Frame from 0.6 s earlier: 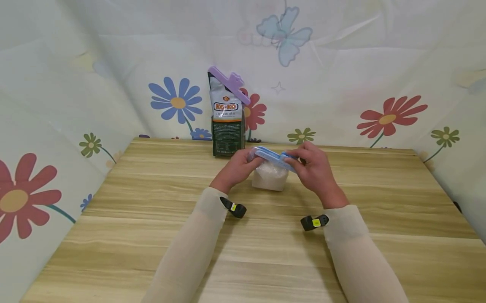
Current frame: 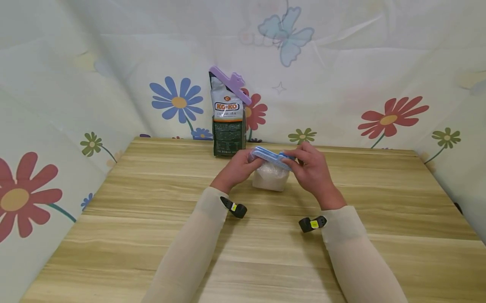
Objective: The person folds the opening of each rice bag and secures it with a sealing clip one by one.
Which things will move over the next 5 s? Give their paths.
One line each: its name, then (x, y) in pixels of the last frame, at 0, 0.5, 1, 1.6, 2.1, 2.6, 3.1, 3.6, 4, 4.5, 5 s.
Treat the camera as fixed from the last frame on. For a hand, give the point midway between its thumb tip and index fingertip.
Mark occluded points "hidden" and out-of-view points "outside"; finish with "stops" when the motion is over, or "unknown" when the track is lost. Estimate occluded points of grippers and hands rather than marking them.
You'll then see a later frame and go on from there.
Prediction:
small clear bag of rice: (270, 174) (270, 174) (270, 174) (270, 175) (270, 174) (269, 174) (270, 173) (271, 172) (271, 166) (282, 155) (291, 144)
blue sealing clip: (276, 157) (276, 157) (276, 157) (278, 157) (279, 156) (279, 158) (280, 158) (280, 155) (279, 148) (288, 137) (299, 128)
left hand: (262, 158) (262, 158) (262, 158) (259, 154) (253, 148) (254, 158) (255, 166) (260, 169) (262, 164) (272, 153) (280, 141)
right hand: (277, 158) (277, 158) (276, 157) (276, 156) (279, 153) (279, 167) (274, 173) (274, 174) (275, 166) (286, 154) (295, 143)

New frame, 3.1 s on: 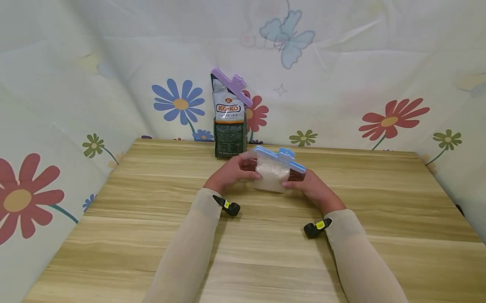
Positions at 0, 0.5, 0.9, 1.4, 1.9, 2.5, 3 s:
small clear bag of rice: (271, 174) (272, 174) (273, 168) (283, 157) (292, 146) (296, 142) (296, 141)
blue sealing clip: (282, 159) (281, 156) (281, 149) (289, 139) (300, 130) (305, 126) (305, 124)
left hand: (257, 167) (261, 170) (263, 166) (273, 154) (282, 142) (285, 136) (283, 134)
right hand: (275, 175) (275, 175) (276, 168) (287, 155) (296, 145) (300, 141) (302, 140)

